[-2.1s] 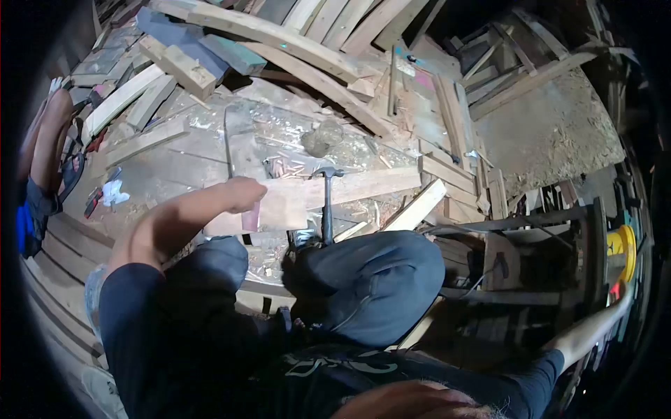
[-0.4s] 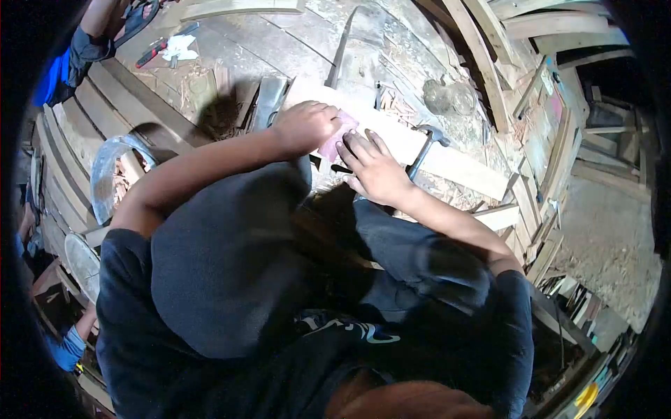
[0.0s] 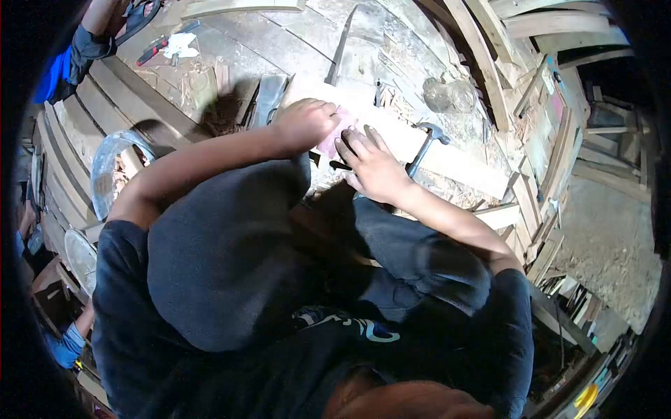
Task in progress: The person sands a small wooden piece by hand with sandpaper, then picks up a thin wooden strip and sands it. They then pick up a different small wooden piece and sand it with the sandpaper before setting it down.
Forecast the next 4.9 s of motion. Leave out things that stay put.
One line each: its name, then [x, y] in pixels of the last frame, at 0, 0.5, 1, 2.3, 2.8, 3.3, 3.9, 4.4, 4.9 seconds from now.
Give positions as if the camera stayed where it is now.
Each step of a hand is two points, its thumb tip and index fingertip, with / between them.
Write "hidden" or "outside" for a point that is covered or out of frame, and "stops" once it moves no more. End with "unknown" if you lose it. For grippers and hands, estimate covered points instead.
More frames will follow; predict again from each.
small thin wooden piece: [338, 111] [337, 111] hidden [340, 120] hidden hidden hidden [368, 90] [372, 121]
left hand: [326, 128]/[334, 119] [328, 128]/[333, 120] [334, 128]/[341, 119] [327, 128]/[331, 121] [330, 126]/[332, 122] [335, 122]/[339, 116] [343, 105]/[348, 98] [360, 100]/[367, 92] [357, 116]/[360, 113]
right hand: [348, 177]/[340, 141] [348, 176]/[341, 141] [347, 174]/[341, 141] [351, 172]/[340, 141] [351, 173]/[340, 141] [350, 174]/[338, 142] [351, 175]/[341, 142] [363, 109]/[367, 99] [371, 128]/[375, 121]

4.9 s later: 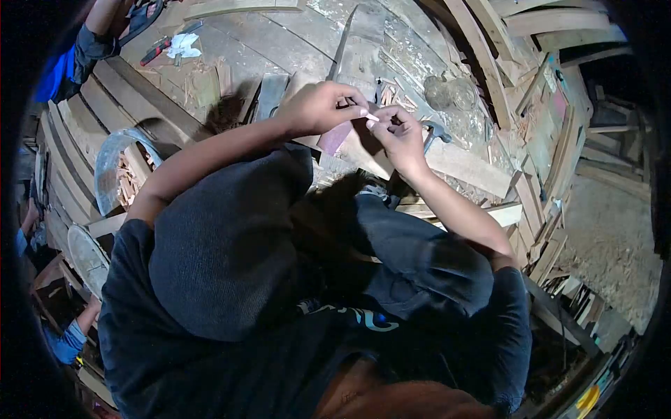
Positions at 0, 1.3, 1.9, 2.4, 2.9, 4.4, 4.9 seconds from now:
left hand: [356, 113]/[359, 110] [332, 107]/[339, 100] [335, 116]/[337, 111] [342, 116]/[338, 111] [341, 116]/[340, 107] [338, 108]/[338, 107] [336, 109]/[337, 106]
right hand: [370, 124]/[374, 118] [349, 169]/[338, 136] [348, 173]/[337, 135] [349, 174]/[337, 134] [351, 172]/[338, 135] outside outside

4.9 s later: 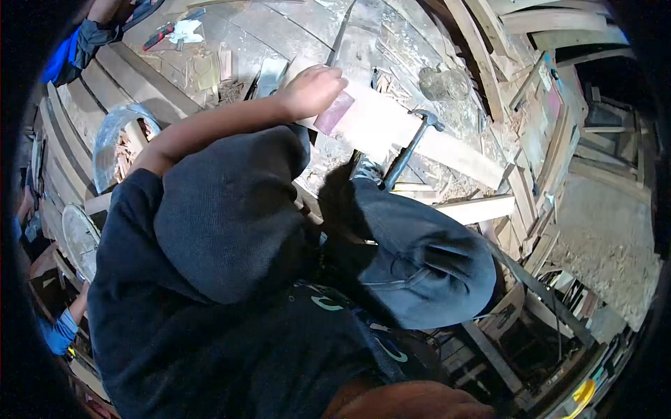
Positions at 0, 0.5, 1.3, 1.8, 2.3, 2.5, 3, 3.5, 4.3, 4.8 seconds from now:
right hand: outside/[556, 414] [562, 413]/[563, 410] [600, 213]/[603, 193] [345, 134]/[336, 108] [343, 135]/[337, 107] [342, 134]/[337, 107] [342, 134]/[338, 106] [343, 132]/[341, 106] [345, 133]/[348, 126] [345, 135]/[347, 127]

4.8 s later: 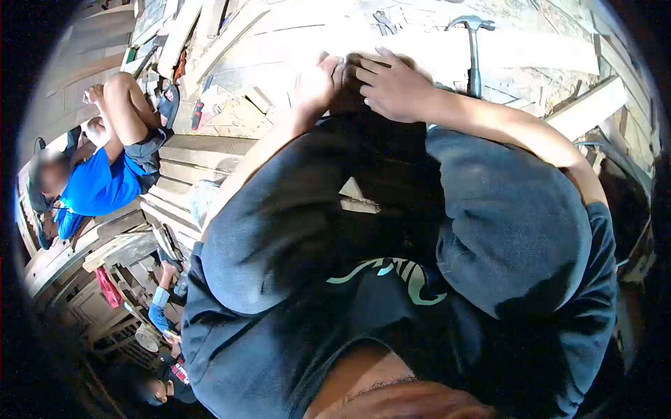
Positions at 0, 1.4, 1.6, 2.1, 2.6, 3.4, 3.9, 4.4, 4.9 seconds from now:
reddish-pink sandpaper: [350, 88] [325, 79] [325, 79] [325, 79] [325, 79] [325, 79] [325, 79] [325, 79] [334, 87]
small thin wooden piece: hidden [329, 46] [339, 47] [349, 55] [345, 51] [346, 54] [344, 53] [346, 52] [347, 60]
left hand: [340, 65]/[338, 62] [321, 56]/[317, 51] [327, 59]/[323, 52] [343, 68]/[340, 54] [338, 68]/[337, 54] [339, 70]/[339, 57] [341, 68]/[337, 62] [336, 67]/[338, 56] [333, 74]/[336, 64]
right hand: [371, 102]/[371, 92] [339, 42]/[335, 38] [352, 43]/[348, 38] [361, 55]/[360, 51] [358, 51]/[356, 47] [356, 51]/[356, 43] [354, 47]/[357, 41] [357, 48]/[359, 43] [372, 98]/[359, 90]

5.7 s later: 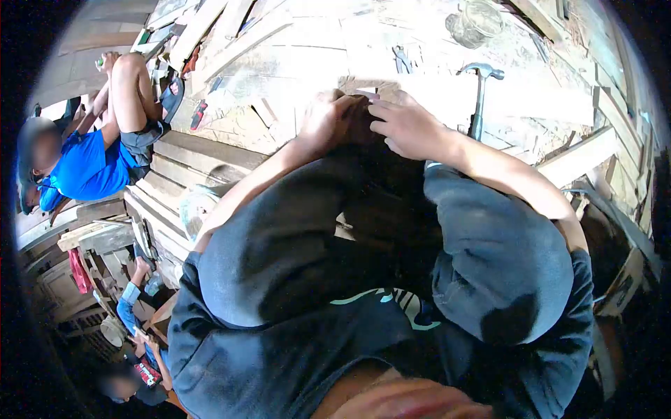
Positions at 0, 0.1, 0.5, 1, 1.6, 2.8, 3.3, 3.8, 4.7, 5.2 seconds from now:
left hand: [356, 109]/[361, 95] [359, 106]/[364, 92] [359, 103]/[362, 92] [359, 100]/[360, 91] [350, 83]/[350, 72] [356, 96]/[353, 88] [354, 103]/[355, 95] [356, 101]/[356, 93] [358, 94]/[354, 93] [352, 95]/[350, 92]
right hand: [388, 137]/[377, 127] [388, 137]/[378, 129] [387, 136]/[378, 128] [389, 138]/[379, 129] [388, 140]/[375, 127] [377, 120]/[372, 103] [387, 146]/[373, 125] stops

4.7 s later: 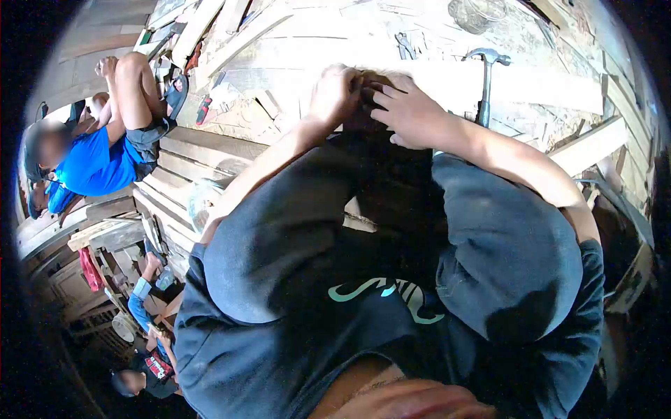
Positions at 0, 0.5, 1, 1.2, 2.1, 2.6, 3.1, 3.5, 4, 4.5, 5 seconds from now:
reddish-pink sandpaper: [361, 107] [362, 109] [359, 101] [357, 101] [359, 105] [359, 105] [359, 105] [359, 105] [354, 109] [353, 97] [358, 92]
small thin wooden piece: hidden hidden hidden hidden [357, 44] [352, 42] [354, 40] [352, 44] [316, 37] [319, 31] [332, 40]
left hand: [359, 81]/[355, 81] [354, 83]/[351, 80] [340, 63]/[339, 63] [308, 42]/[314, 41] [342, 52]/[344, 50] [337, 52]/[335, 47] [338, 51]/[335, 41] [331, 55]/[331, 42] [308, 45]/[313, 39] [314, 46]/[314, 39] [326, 52]/[333, 43]
right hand: [394, 135]/[377, 114] [396, 132]/[377, 113] [395, 136]/[373, 111] [391, 131]/[371, 107] [371, 37]/[364, 26] [364, 45]/[360, 34] [371, 45]/[362, 31] [376, 58]/[367, 39] [370, 104]/[366, 78] [371, 95]/[361, 70] [388, 90]/[373, 71]

